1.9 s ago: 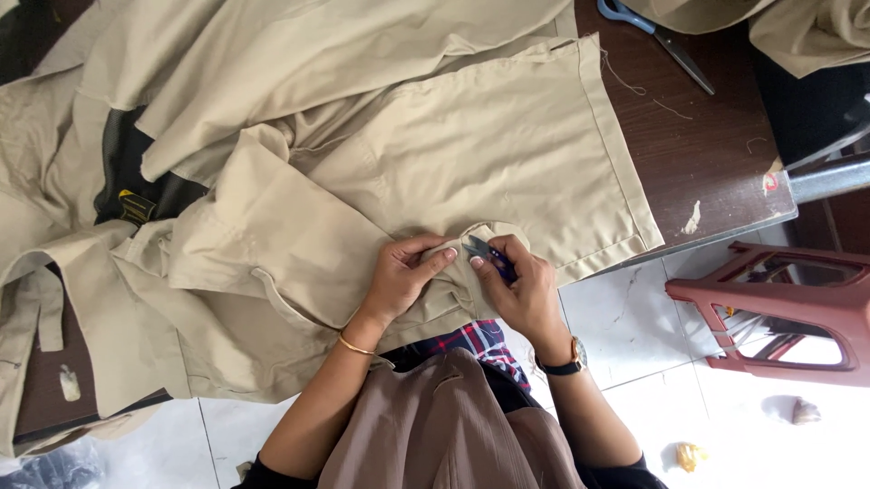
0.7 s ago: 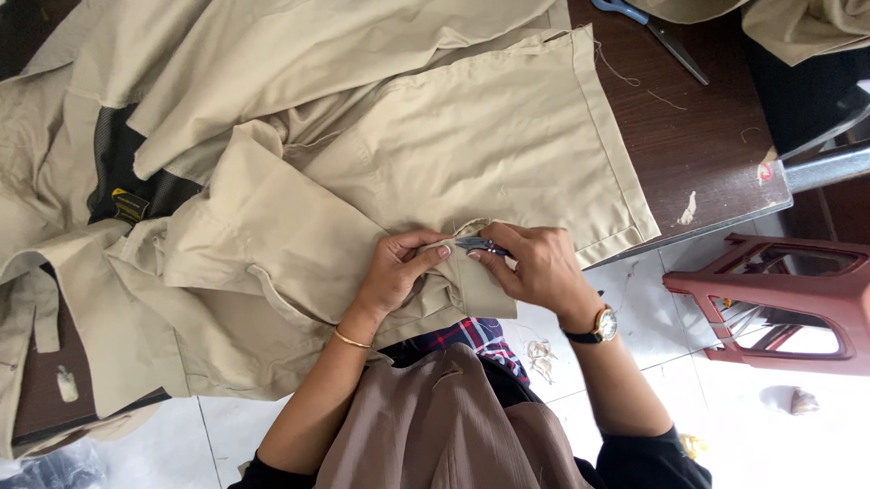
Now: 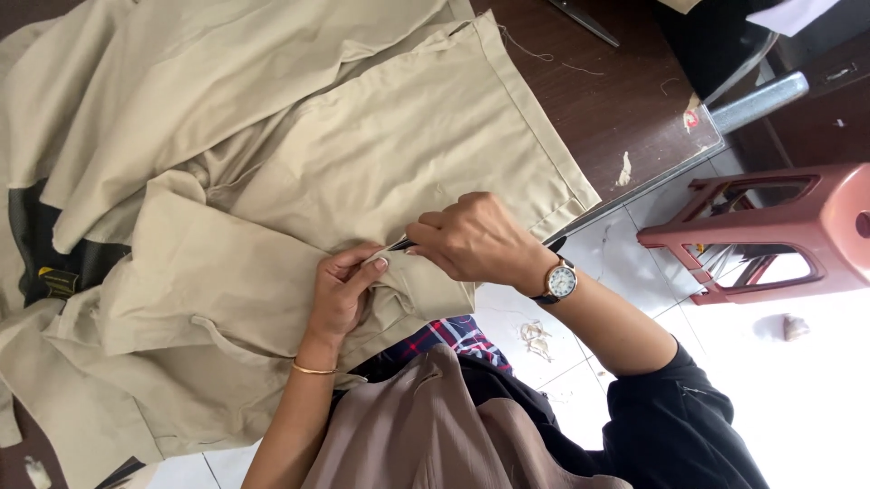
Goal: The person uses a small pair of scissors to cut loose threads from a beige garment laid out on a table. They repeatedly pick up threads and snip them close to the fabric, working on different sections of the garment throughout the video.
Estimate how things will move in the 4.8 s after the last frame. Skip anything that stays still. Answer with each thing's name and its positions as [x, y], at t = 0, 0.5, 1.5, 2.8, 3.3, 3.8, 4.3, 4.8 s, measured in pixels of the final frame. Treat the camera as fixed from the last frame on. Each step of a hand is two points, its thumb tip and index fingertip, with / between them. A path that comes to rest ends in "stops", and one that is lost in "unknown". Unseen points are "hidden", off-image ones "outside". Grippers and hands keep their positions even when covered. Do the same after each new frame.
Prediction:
small dark blue thread snips: [404, 244] [400, 245] [397, 240] [415, 268] [442, 253] [408, 273] [436, 269] [427, 271]
beige long-sleeved shirt: [245, 204] [246, 202] [247, 205] [225, 207] stops
right hand: [407, 248]/[426, 244] [403, 249]/[432, 247] [402, 239]/[424, 240] [402, 265]/[402, 258] [411, 251]/[413, 254] [404, 268]/[391, 262] [423, 280]/[442, 273] [415, 278]/[433, 278]

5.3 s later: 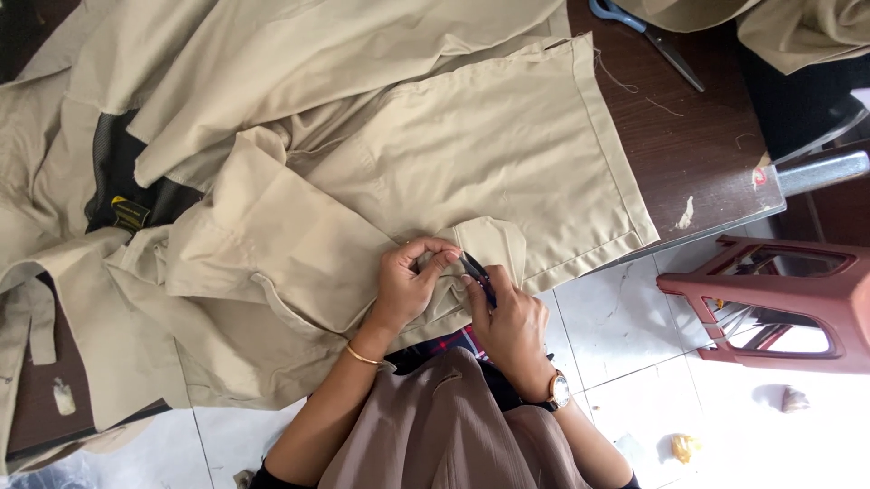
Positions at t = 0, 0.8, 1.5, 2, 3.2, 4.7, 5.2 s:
small dark blue thread snips: [480, 276] [473, 272] [474, 271] [519, 203] [576, 282] [446, 239] [445, 248]
beige long-sleeved shirt: [310, 177] [311, 176] [312, 177] [308, 177] [302, 174] [327, 176] [331, 177]
left hand: [457, 248]/[457, 252] [453, 245]/[455, 248] [453, 248]/[453, 251] [425, 238]/[435, 241] [358, 406]/[339, 415] [283, 265]/[283, 257] [282, 264]/[281, 265]
right hand: [468, 281]/[484, 284] [465, 279]/[479, 279] [465, 278]/[478, 281] [502, 202]/[504, 187] [560, 276]/[540, 273] [480, 227]/[470, 235] [463, 223]/[459, 223]

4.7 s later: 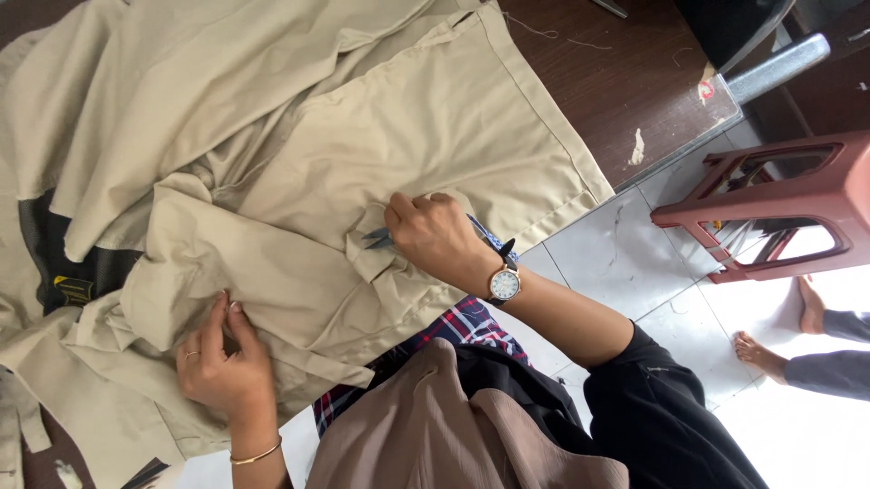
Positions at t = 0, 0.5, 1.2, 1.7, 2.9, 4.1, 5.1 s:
small dark blue thread snips: [385, 238] [385, 246] [387, 244] [388, 242] [386, 242] [399, 236] [322, 296]
beige long-sleeved shirt: [242, 206] [246, 206] [251, 202] [253, 197] [252, 196] [200, 211] [197, 219]
left hand: [225, 305]/[223, 297] [223, 304]/[223, 305] [235, 296]/[230, 298] [227, 298]/[226, 298] [225, 298]/[224, 299] [215, 332]/[191, 318] [250, 334]/[227, 320]
right hand: [416, 217]/[408, 227] [397, 217]/[394, 219] [395, 215]/[398, 223] [399, 212]/[397, 220] [399, 212]/[395, 216] [379, 226]/[366, 223] [290, 309]/[280, 305]

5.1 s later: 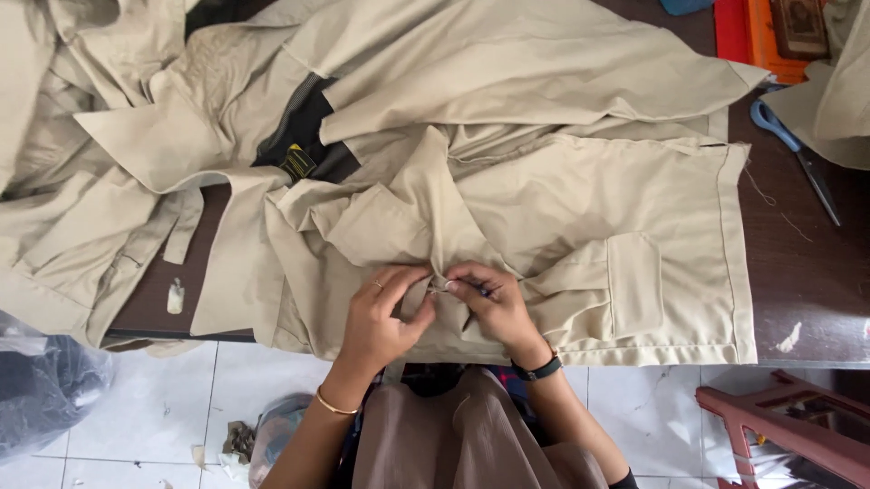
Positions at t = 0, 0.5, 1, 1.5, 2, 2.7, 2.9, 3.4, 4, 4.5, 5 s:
small dark blue thread snips: [483, 292] [521, 311] [490, 328] [494, 330] [520, 326] [524, 320] [529, 330] [483, 324] [479, 327] [521, 325] [532, 311]
beige long-sleeved shirt: [449, 174] [459, 178] [459, 178] [463, 179] [463, 178] [468, 182] [469, 179] [469, 179] [467, 178] stops
left hand: [436, 290]/[433, 268] [447, 313]/[455, 304] [459, 322]/[467, 310] [464, 323]/[468, 310] [445, 320]/[456, 307] [448, 310]/[452, 315] [447, 309]/[452, 314] [449, 314]/[455, 319] [451, 320]/[454, 324] [406, 306]/[383, 310] [449, 325]/[456, 326]
right hand: [450, 285]/[444, 277] [491, 317]/[503, 285] [477, 337]/[490, 324] [486, 334]/[489, 318] [480, 322]/[494, 297] [494, 313]/[495, 308] [513, 335]/[513, 319] [474, 332]/[487, 313] [473, 333]/[481, 314] [482, 326]/[494, 311] [506, 315]/[499, 316]

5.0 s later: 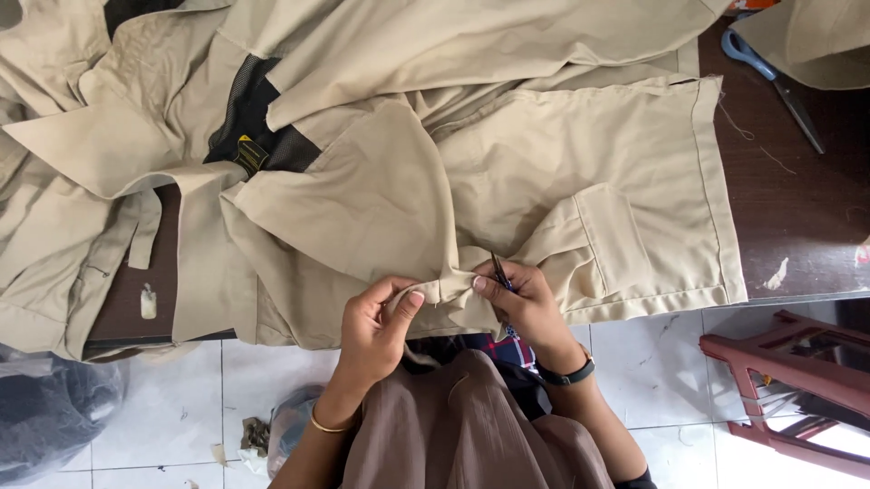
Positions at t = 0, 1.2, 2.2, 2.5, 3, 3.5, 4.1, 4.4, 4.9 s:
small dark blue thread snips: [502, 276] [506, 373] [517, 219] [518, 220] [518, 223] [516, 229] [480, 333] [718, 223] [737, 237]
beige long-sleeved shirt: [412, 144] [410, 148] [416, 144] [417, 148] [417, 149] [418, 149] [428, 140] [419, 166] [391, 166]
left hand: [416, 298]/[424, 298] [416, 296]/[419, 281] [423, 304]/[418, 296] [386, 306]/[391, 318] [422, 261]/[416, 254] [333, 451]/[344, 451] [368, 280]/[400, 263] [258, 299]/[288, 272] [284, 271]/[311, 267]
right hand: [475, 282]/[469, 284] [463, 378]/[521, 373] [492, 221]/[495, 218] [493, 220]/[495, 217] [488, 219]/[494, 218] [491, 227]/[497, 231] [454, 341]/[445, 339] [693, 214]/[683, 209] [719, 122]/[722, 130]

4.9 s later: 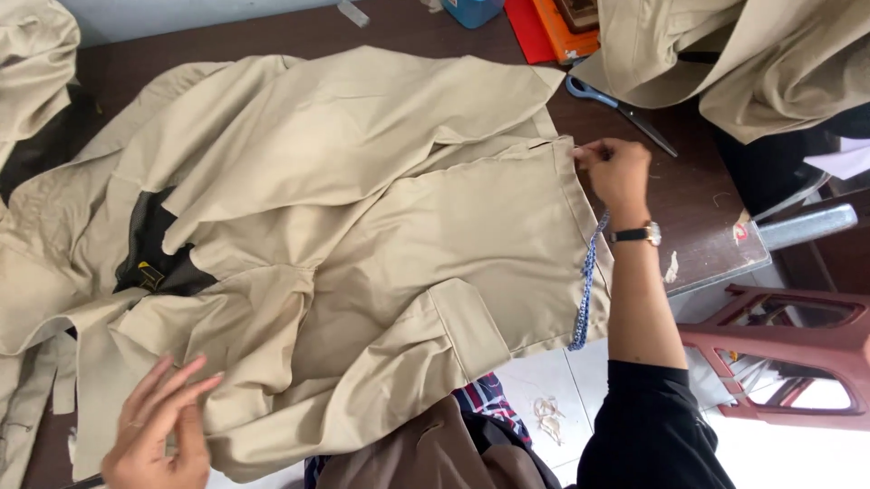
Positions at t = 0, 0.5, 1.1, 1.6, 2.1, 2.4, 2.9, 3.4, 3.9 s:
small dark blue thread snips: [603, 250] [618, 263] [568, 351] [557, 337] [571, 370] [511, 313] [496, 301] stops
left hand: [183, 389]/[214, 377] [457, 362]/[473, 357] [486, 292]/[489, 305] [460, 314]/[467, 319] [473, 316]/[472, 308] [471, 317]/[464, 299] [457, 298]/[460, 294] [454, 293]/[455, 289] [436, 297]/[442, 300]
right hand: [575, 153]/[579, 158] [574, 254]/[573, 256] [528, 331]/[549, 346] [513, 328]/[515, 333] [531, 366]/[537, 381] [495, 302]/[482, 297] [469, 295]/[469, 295] stops

